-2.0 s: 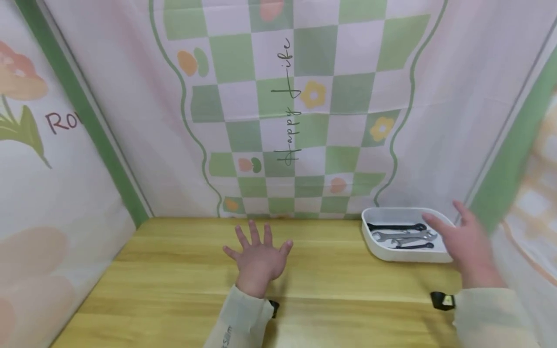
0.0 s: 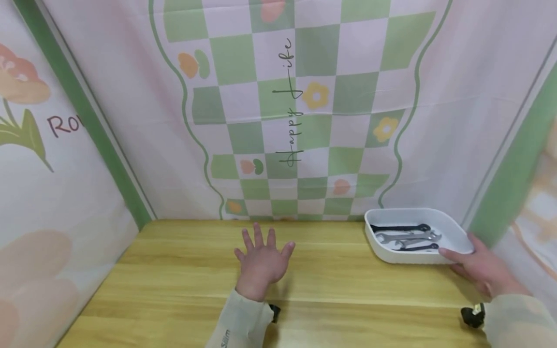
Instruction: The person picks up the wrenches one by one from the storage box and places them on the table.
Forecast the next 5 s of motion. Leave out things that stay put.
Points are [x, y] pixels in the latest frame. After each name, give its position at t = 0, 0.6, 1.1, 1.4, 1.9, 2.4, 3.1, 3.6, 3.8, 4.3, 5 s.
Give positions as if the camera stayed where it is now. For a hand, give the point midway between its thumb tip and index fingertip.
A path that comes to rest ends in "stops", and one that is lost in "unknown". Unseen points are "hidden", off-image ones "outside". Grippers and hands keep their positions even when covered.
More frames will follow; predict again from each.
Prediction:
white plastic storage box: [418, 236] [412, 240] [401, 245] [402, 246] [398, 246] [387, 249] [362, 258] [346, 264] [340, 268] [327, 276] [325, 278]
black combination wrench: [400, 228] [394, 231] [385, 236] [385, 237] [381, 236] [372, 239] [349, 247] [335, 253] [329, 256] [318, 263] [315, 265]
right hand: [460, 244] [453, 247] [452, 246] [453, 245] [448, 245] [437, 250] [413, 258] [397, 265] [392, 269] [380, 276] [378, 279]

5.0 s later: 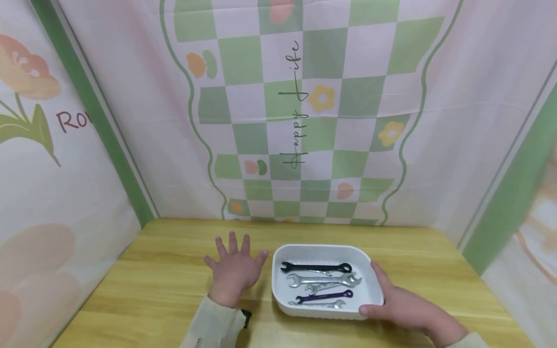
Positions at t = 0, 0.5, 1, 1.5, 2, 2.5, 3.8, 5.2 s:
white plastic storage box: [326, 281] [320, 284] [314, 286] stops
black combination wrench: [316, 268] [311, 269] [306, 271] stops
right hand: [380, 284] [375, 287] [369, 290] [368, 291] [367, 290] [367, 290] [367, 290] [402, 232]

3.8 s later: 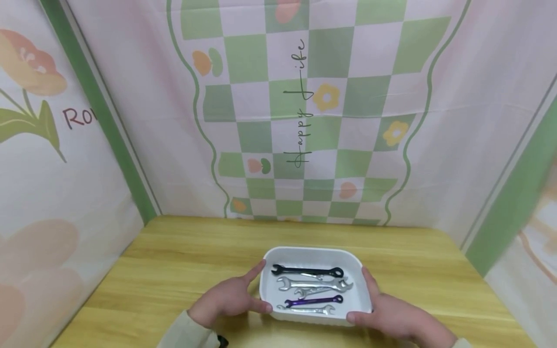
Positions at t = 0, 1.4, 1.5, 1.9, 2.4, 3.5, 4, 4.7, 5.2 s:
right hand: [370, 289] [406, 232] [410, 224] [397, 210] [371, 219] [317, 259] [312, 271] [310, 273] [308, 277]

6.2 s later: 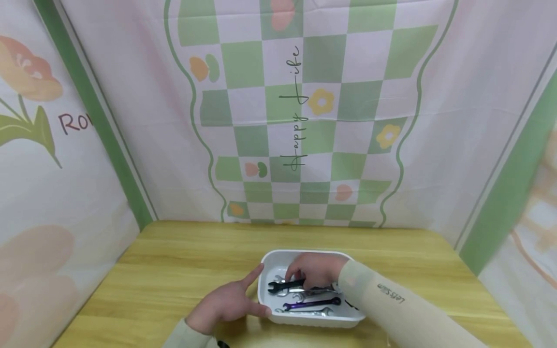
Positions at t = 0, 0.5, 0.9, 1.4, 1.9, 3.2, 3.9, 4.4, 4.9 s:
black combination wrench: [304, 282] [303, 284] [302, 285] [305, 283] [310, 276] [327, 250] [369, 238] [381, 246] [389, 272]
right hand: [307, 287] [307, 287] [308, 289] [308, 283] [306, 273] [327, 233] [370, 219] [385, 226] [391, 251]

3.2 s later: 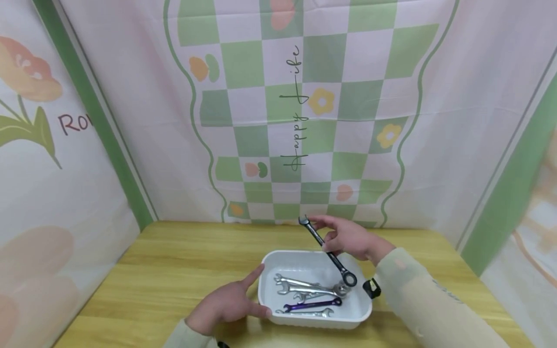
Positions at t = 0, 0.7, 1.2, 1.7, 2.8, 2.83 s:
black combination wrench: [328, 250] [370, 238] [382, 246] [390, 272] [394, 301] [394, 301]
right hand: [327, 233] [370, 219] [386, 226] [392, 251] [396, 281] [396, 282]

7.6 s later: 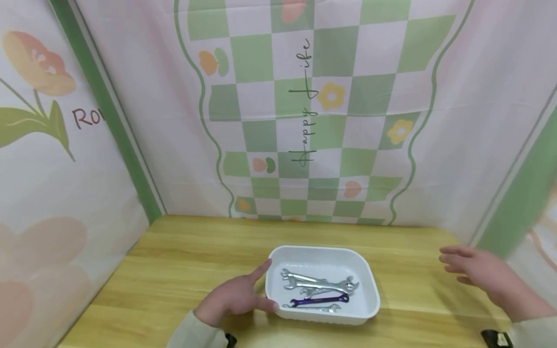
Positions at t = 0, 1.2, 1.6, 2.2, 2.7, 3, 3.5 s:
right hand: [455, 252] [349, 236] [325, 250] [317, 262] [315, 264] [315, 266] [318, 272]

